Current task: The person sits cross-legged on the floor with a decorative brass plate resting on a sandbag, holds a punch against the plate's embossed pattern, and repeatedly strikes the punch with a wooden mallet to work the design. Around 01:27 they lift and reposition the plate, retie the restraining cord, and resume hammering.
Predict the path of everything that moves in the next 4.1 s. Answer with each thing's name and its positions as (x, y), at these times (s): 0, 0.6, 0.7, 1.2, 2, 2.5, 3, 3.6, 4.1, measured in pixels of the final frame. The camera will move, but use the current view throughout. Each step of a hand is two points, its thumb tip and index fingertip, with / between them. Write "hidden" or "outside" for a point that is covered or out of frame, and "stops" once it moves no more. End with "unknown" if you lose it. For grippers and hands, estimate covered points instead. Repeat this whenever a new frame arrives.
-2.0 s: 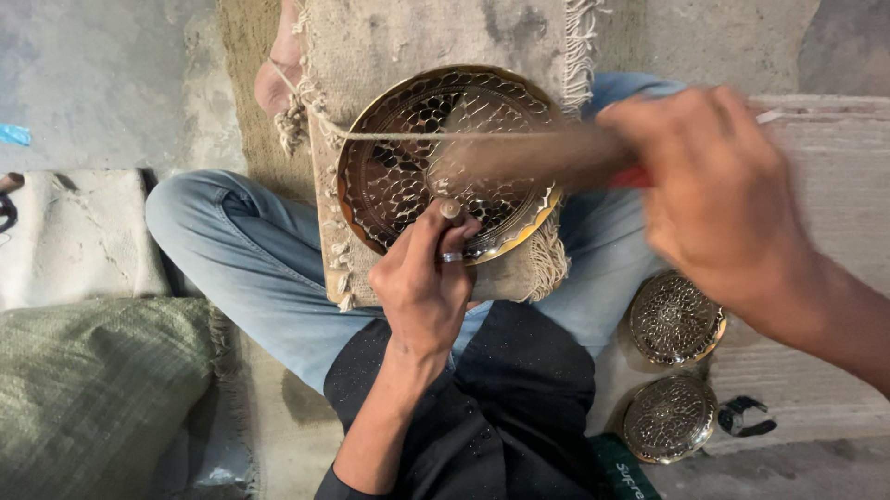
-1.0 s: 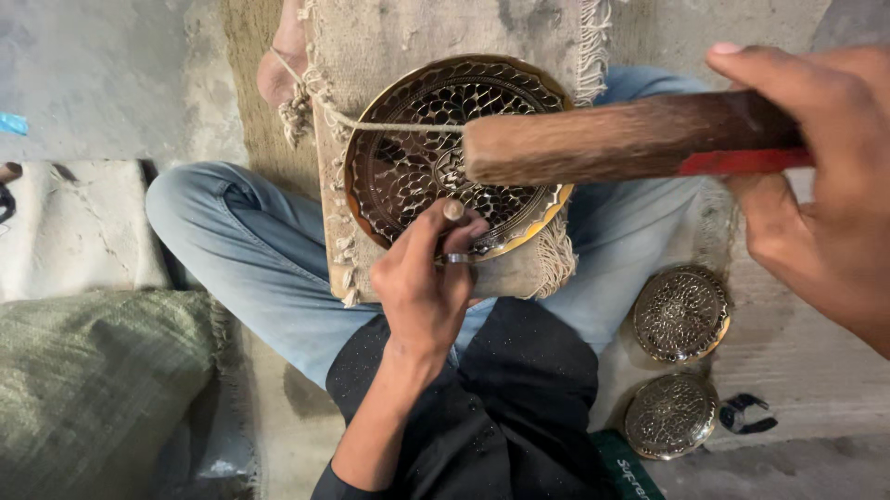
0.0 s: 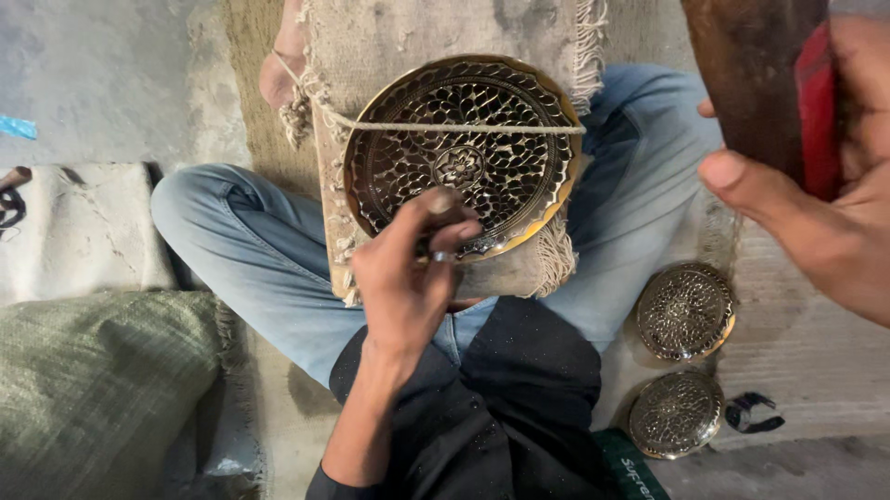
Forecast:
wooden mallet with red tape: (762, 76) (658, 76) (569, 112) (513, 165) (524, 138) (583, 86) (650, 80) (579, 106) (552, 165)
metal punch: (439, 211) (451, 201) (451, 202) (451, 200) (450, 198) (454, 198) (401, 227) (429, 214) (430, 217)
left hand: (441, 235)/(449, 197) (444, 221)/(449, 190) (442, 224)/(453, 195) (440, 226)/(452, 195) (443, 221)/(455, 198) (435, 229)/(447, 195) (428, 226)/(416, 204) (432, 224)/(431, 205) (434, 229)/(437, 215)
right hand: (701, 170)/(742, 68) (643, 147)/(675, 49) (632, 145)/(632, 76) (628, 156)/(596, 118) (597, 153)/(580, 106) (591, 158)/(598, 91) (628, 157)/(673, 55) (668, 124)/(621, 73) (661, 160)/(613, 100)

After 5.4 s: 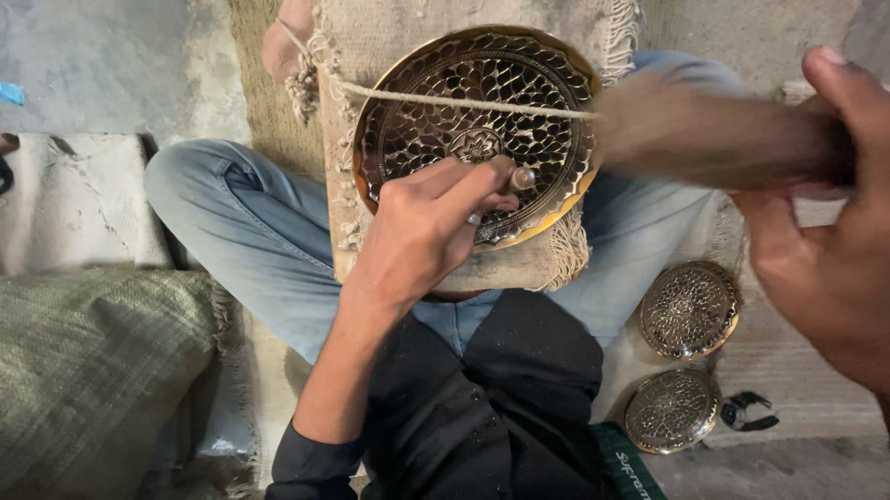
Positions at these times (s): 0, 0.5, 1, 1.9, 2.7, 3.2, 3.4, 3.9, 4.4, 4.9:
wooden mallet with red tape: (737, 142) (746, 110) (662, 154) (826, 95) (655, 146) (770, 128) (673, 149) (742, 120) (640, 163) (630, 172)
right hand: (731, 182)/(812, 76) (703, 181)/(754, 110) (709, 184)/(732, 114) (693, 168)/(753, 84) (711, 163)/(712, 100) (699, 169)/(745, 116) (717, 174)/(720, 127) (693, 174)/(737, 106) (721, 173)/(709, 118) (690, 187)/(696, 139)

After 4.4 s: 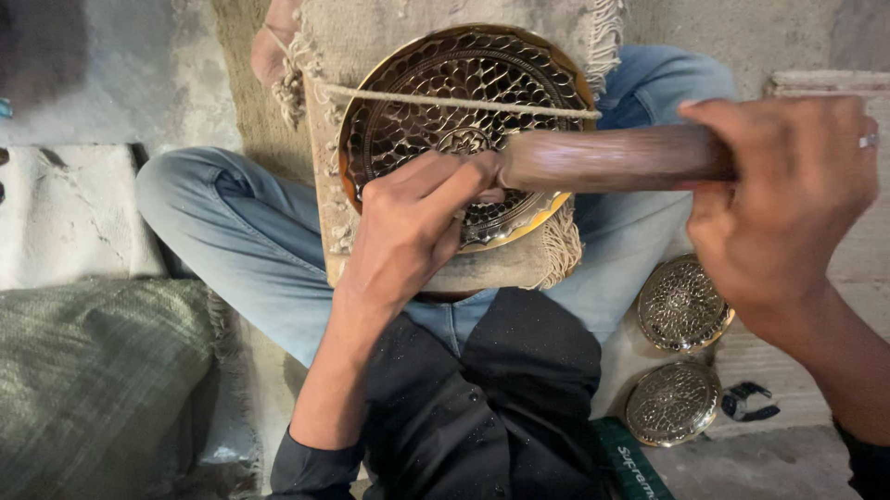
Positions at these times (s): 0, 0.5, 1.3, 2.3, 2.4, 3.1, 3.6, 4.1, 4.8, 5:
wooden mallet with red tape: (633, 157) (623, 167) (775, 250) (706, 135) (670, 141) (659, 138) (822, 56) (658, 132) (822, 249) (785, 300)
metal punch: (501, 178) (509, 181) (522, 167) (518, 167) (516, 168) (517, 166) (520, 167) (505, 167) (227, 164) (339, 215)
left hand: (451, 207)/(485, 175) (450, 207)/(491, 160) (458, 203)/(505, 152) (459, 195)/(496, 148) (457, 198)/(495, 150) (453, 199)/(495, 144) (456, 199)/(498, 157) (455, 196)/(497, 160) (280, 165)/(245, 142) (375, 213)/(341, 209)
right hand: (714, 165)/(700, 111) (683, 179)/(688, 132) (621, 244)/(646, 226) (733, 145)/(759, 144) (738, 142)/(745, 143) (722, 144)/(746, 140) (725, 127)/(750, 125) (742, 137)/(756, 127) (706, 216)/(747, 206) (672, 256)/(694, 237)

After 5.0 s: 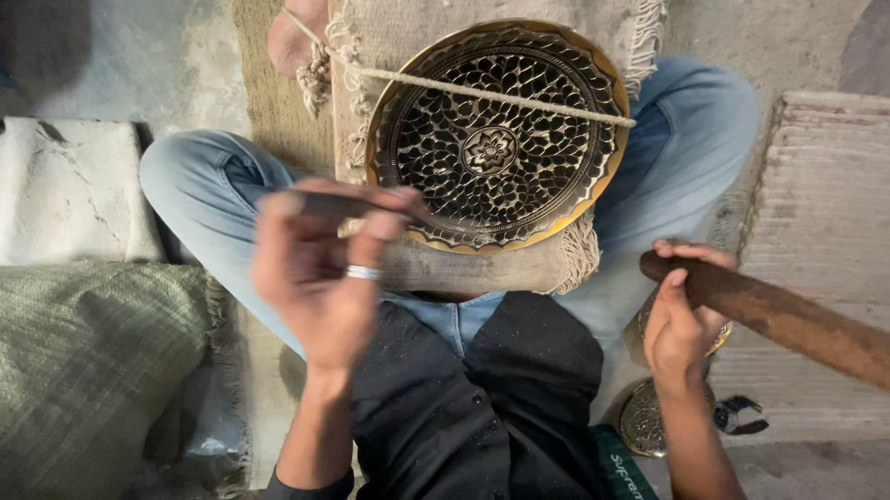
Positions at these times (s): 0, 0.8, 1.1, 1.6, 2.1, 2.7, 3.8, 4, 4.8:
wooden mallet with red tape: (779, 317) (680, 170) (652, 181) (772, 131) (633, 182) (701, 167) (665, 135) (632, 137) (823, 165)
metal punch: (348, 208) (522, 191) (523, 191) (523, 187) (511, 185) (516, 181) (516, 178) (516, 179) (469, 198)
left hand: (384, 208)/(349, 202) (451, 236)/(503, 177) (455, 229)/(504, 182) (453, 234)/(501, 183) (454, 227)/(496, 188) (451, 230)/(504, 168) (451, 228)/(498, 174) (448, 225)/(498, 173) (469, 199)/(472, 185)
right hand: (670, 268)/(693, 250) (689, 217)/(745, 186) (697, 204)/(725, 181) (688, 206)/(725, 169) (696, 207)/(718, 175) (733, 201)/(783, 177) (656, 180)/(687, 140) (660, 185)/(689, 155) (702, 227)/(761, 207)

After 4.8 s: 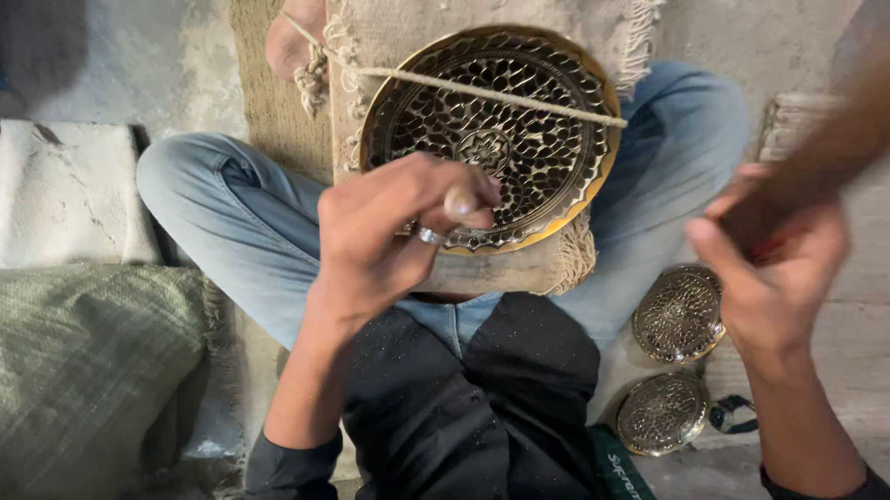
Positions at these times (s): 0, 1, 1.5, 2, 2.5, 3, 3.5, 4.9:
wooden mallet with red tape: (814, 167) (792, 114) (731, 151) (696, 151) (635, 161) (796, 132) (645, 182) (648, 141)
metal punch: (466, 200) (517, 179) (517, 182) (517, 181) (510, 180) (522, 180) (512, 206) (513, 172)
left hand: (466, 201)/(468, 188) (451, 215)/(498, 165) (449, 223)/(495, 170) (449, 216)/(494, 167) (451, 211)/(492, 169) (457, 205)/(500, 162) (473, 205)/(515, 175) (451, 200)/(496, 148)
right hand: (696, 228)/(754, 208) (683, 162)/(725, 112) (705, 182)/(705, 144) (697, 174)/(708, 140) (686, 173)/(696, 134) (678, 167)/(719, 130) (681, 195)/(713, 152) (694, 149)/(701, 93)

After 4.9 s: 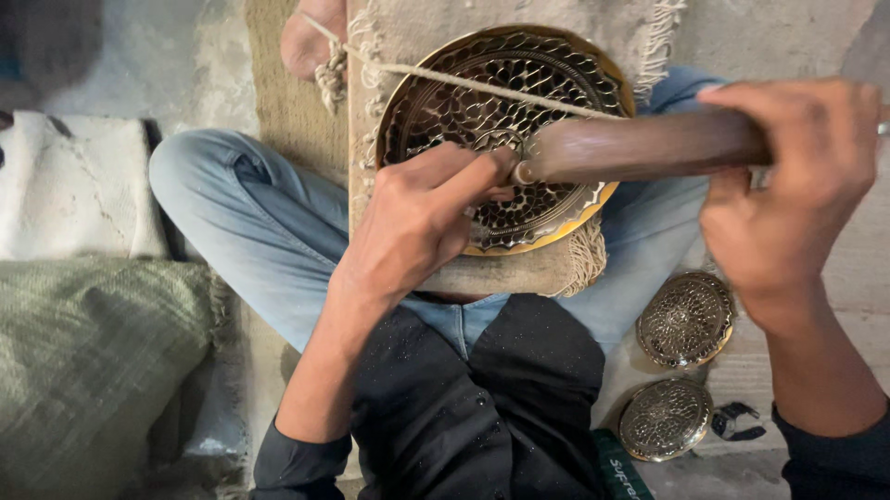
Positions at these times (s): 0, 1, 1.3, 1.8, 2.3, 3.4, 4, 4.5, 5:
wooden mallet with red tape: (656, 146) (645, 149) (705, 150) (778, 253) (729, 154) (741, 135) (719, 138) (618, 159) (820, 180)
metal punch: (521, 174) (523, 173) (520, 178) (485, 155) (512, 179) (505, 173) (504, 174) (492, 175) (508, 171)
left hand: (458, 201)/(505, 150) (459, 214)/(498, 171) (452, 210)/(497, 163) (474, 185)/(488, 144) (457, 198)/(495, 155) (441, 207)/(485, 158) (442, 214)/(484, 164) (444, 195)/(481, 174) (459, 190)/(500, 152)
right hand: (702, 155)/(711, 99) (692, 155)/(729, 103) (698, 155)/(706, 116) (685, 239)/(737, 208) (693, 207)/(755, 176) (708, 167)/(743, 119) (698, 160)/(735, 121) (699, 183)/(718, 145) (755, 197)/(831, 132)

